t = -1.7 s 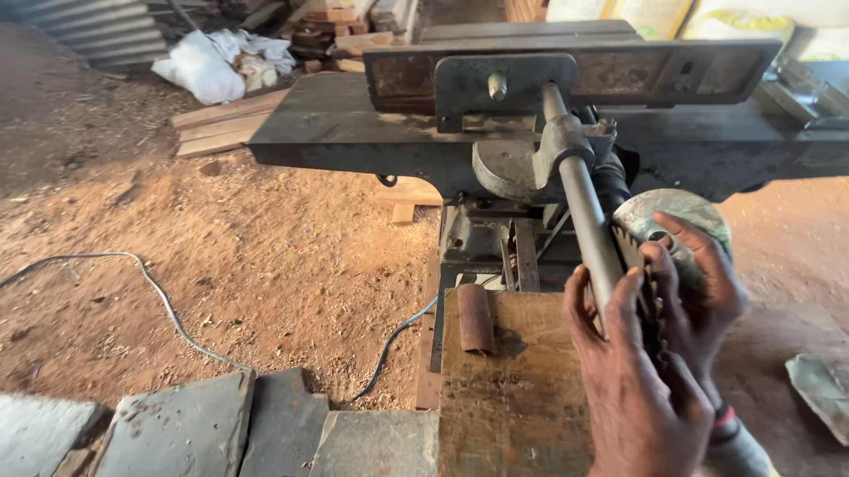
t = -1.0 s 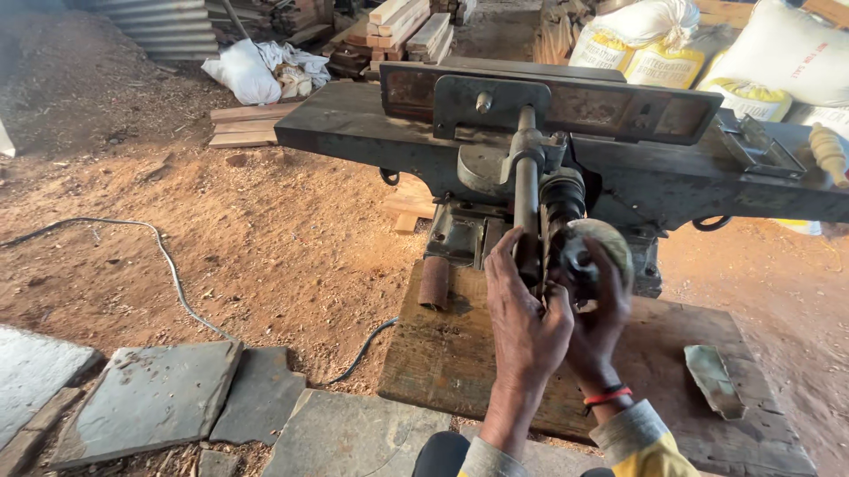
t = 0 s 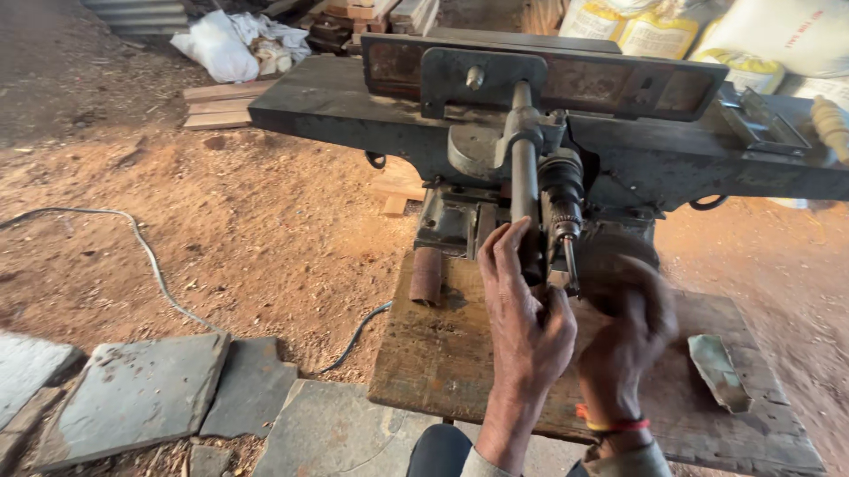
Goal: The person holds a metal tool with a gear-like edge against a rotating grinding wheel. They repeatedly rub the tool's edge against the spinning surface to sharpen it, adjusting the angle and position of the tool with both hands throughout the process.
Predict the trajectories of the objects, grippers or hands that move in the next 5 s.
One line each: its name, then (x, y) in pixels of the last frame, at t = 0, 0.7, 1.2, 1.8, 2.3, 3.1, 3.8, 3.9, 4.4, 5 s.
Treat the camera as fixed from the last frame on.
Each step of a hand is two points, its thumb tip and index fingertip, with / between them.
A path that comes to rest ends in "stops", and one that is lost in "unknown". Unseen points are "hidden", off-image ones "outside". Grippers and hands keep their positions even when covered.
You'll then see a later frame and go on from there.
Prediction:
round abrasive grinding disc: (616, 272) (588, 270) (580, 275) (598, 263) (597, 264) (561, 269) (557, 272) (557, 270) (621, 249) (589, 231)
toothed circular saw blade: (547, 241) (543, 248) (542, 244) (541, 248) (541, 247) (542, 246) (540, 251) (537, 249) (533, 254) (531, 253)
left hand: (544, 285)/(521, 217) (542, 289)/(519, 225) (544, 288)/(519, 222) (548, 282)/(520, 221) (546, 277)/(520, 221) (556, 282)/(523, 224) (542, 295)/(519, 229) (540, 297)/(519, 233) (534, 300)/(527, 236) (534, 298)/(530, 234)
right hand: (610, 285)/(600, 266) (593, 266)/(592, 243) (580, 277)/(590, 234) (606, 281)/(592, 259) (604, 281)/(583, 256) (573, 278)/(561, 234) (569, 275)/(558, 232) (570, 278)/(560, 235) (615, 225)/(632, 194) (577, 209)/(596, 180)

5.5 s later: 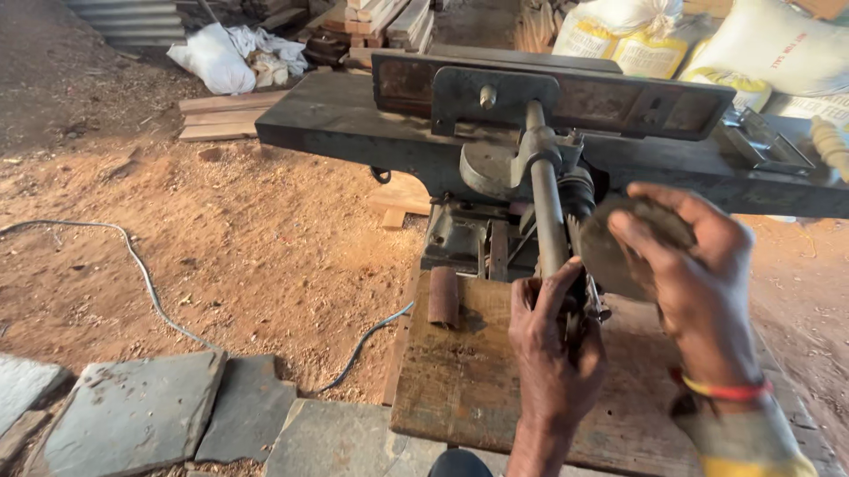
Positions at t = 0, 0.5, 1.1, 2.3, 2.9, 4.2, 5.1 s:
round abrasive grinding disc: (631, 246) (621, 234) (630, 235) (626, 239) (618, 237) (619, 226) (607, 211)
left hand: (577, 321)/(576, 257) (580, 319)/(575, 256) (577, 316)/(577, 249) (570, 313)/(570, 249) (571, 314)/(571, 254) (584, 311)/(582, 252) (583, 305)/(575, 250)
right hand: (618, 223)/(631, 195) (611, 205)/(625, 180) (618, 206)/(634, 181) (614, 209)/(628, 182) (607, 209)/(621, 183) (608, 196)/(621, 172) (593, 180)/(609, 154)

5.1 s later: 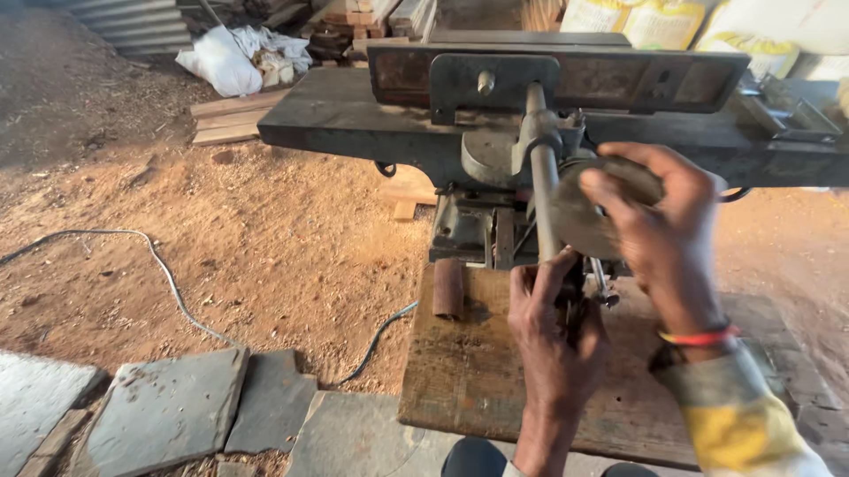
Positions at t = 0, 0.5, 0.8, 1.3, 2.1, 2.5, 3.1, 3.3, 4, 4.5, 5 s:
round abrasive grinding disc: (604, 209) (673, 252) (654, 258) (617, 234) (637, 256) (633, 254) (633, 260) (612, 227) (614, 233) (632, 257) (621, 229)
toothed circular saw blade: (573, 274) (576, 269) (573, 267) (578, 278) (584, 269) (584, 271) (577, 271) (575, 285) (575, 291) (581, 278) (580, 287)
left hand: (582, 306)/(571, 250) (577, 305)/(571, 254) (580, 300)/(573, 251) (585, 307)/(580, 257) (589, 311)/(582, 254) (587, 313)/(584, 255) (582, 307)/(575, 252) (581, 306)/(579, 264) (583, 314)/(581, 271) (586, 319)/(581, 259) (591, 309)/(588, 266)
right hand: (588, 177)/(604, 150) (673, 217)/(680, 192) (643, 229)/(656, 201) (606, 201)/(615, 179) (624, 220)/(636, 195) (623, 219)/(634, 196) (621, 219)/(630, 195) (602, 193)/(612, 171) (603, 205)/(614, 182) (618, 218)/(628, 197) (609, 198)/(619, 177)

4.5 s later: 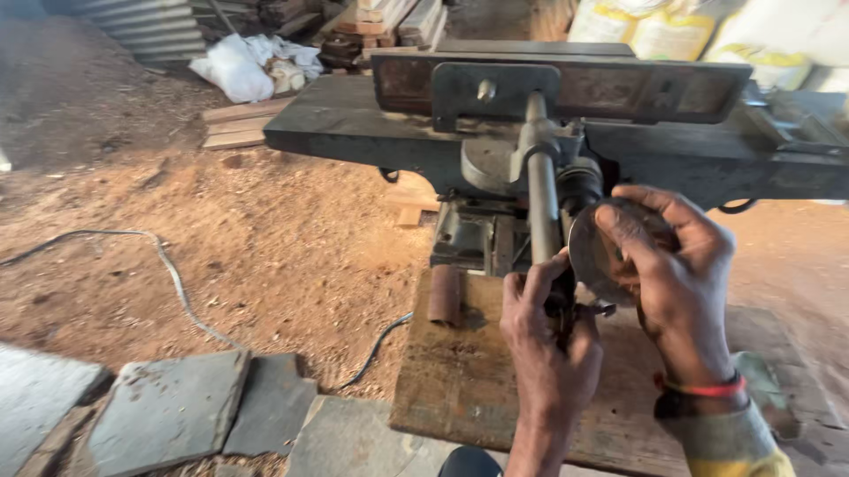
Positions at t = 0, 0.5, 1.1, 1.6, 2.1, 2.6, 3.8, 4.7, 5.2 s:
round abrasive grinding disc: (618, 253) (607, 225) (629, 230) (655, 253) (650, 259) (620, 246) (626, 223) (622, 214) (678, 249)
toothed circular saw blade: (568, 274) (567, 283) (578, 263) (576, 262) (574, 262) (571, 263) (576, 263) (576, 257) (568, 259)
left hand: (573, 316)/(567, 256) (579, 305)/(575, 262) (581, 300)/(573, 243) (583, 295)/(575, 242) (579, 307)/(572, 243) (577, 303)/(573, 247) (583, 297)/(576, 249) (580, 296)/(573, 248) (568, 308)/(563, 247)
right hand: (604, 214)/(615, 193) (595, 195)/(605, 173) (618, 194)/(624, 178) (646, 217)/(652, 193) (639, 223)/(644, 200) (612, 209)/(614, 188) (616, 186)/(620, 167) (619, 176)/(616, 162) (690, 221)/(676, 201)

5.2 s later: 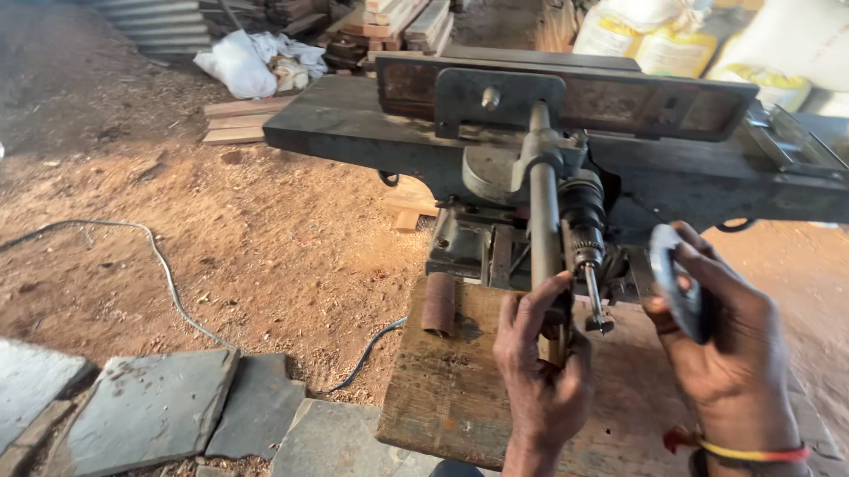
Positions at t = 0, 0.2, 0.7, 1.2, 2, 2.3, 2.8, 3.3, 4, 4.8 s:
round abrasive grinding disc: (679, 282) (694, 296) (701, 307) (698, 319) (671, 296) (638, 307) (609, 269) (621, 283) (627, 279) (631, 265)
left hand: (565, 337)/(564, 274) (563, 348)/(559, 274) (575, 344)/(558, 274) (581, 325)/(566, 279) (580, 331)/(569, 279) (576, 337)/(569, 277) (573, 323)/(560, 278) (571, 342)/(569, 277) (579, 343)/(577, 279) (585, 334)/(579, 268)
right hand: (694, 255)/(680, 233) (707, 267)/(689, 253) (687, 300)/(644, 281) (674, 305)/(668, 307) (679, 269)/(673, 251) (627, 273)/(638, 241) (599, 239)/(606, 212) (604, 244)/(614, 221) (618, 244)/(622, 224) (618, 231)/(627, 206)

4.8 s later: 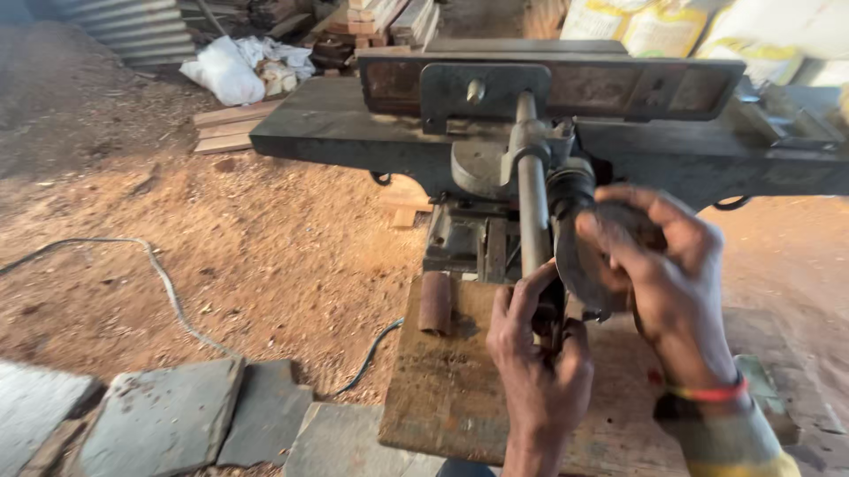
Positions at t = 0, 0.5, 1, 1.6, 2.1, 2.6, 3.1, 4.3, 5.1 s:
round abrasive grinding disc: (605, 257) (610, 259) (598, 261) (595, 251) (613, 275) (599, 254) (611, 273) (665, 283) (692, 277)
toothed circular saw blade: (558, 286) (560, 279) (553, 284) (554, 299) (561, 290) (557, 300) (560, 286) (551, 309) (568, 284)
left hand: (565, 328)/(555, 263) (563, 327)/(555, 259) (562, 323)/(550, 262) (561, 326)/(553, 267) (564, 331)/(558, 267) (562, 327)/(555, 266) (565, 322)/(555, 264) (561, 330)/(540, 282) (580, 324)/(560, 260)
right hand: (590, 224)/(599, 198) (594, 226)/(601, 203) (585, 228)/(594, 206) (581, 220)/(587, 196) (600, 241)/(606, 218) (583, 220)/(589, 196) (597, 236)/(604, 215) (659, 244)/(661, 222) (686, 241)/(681, 218)

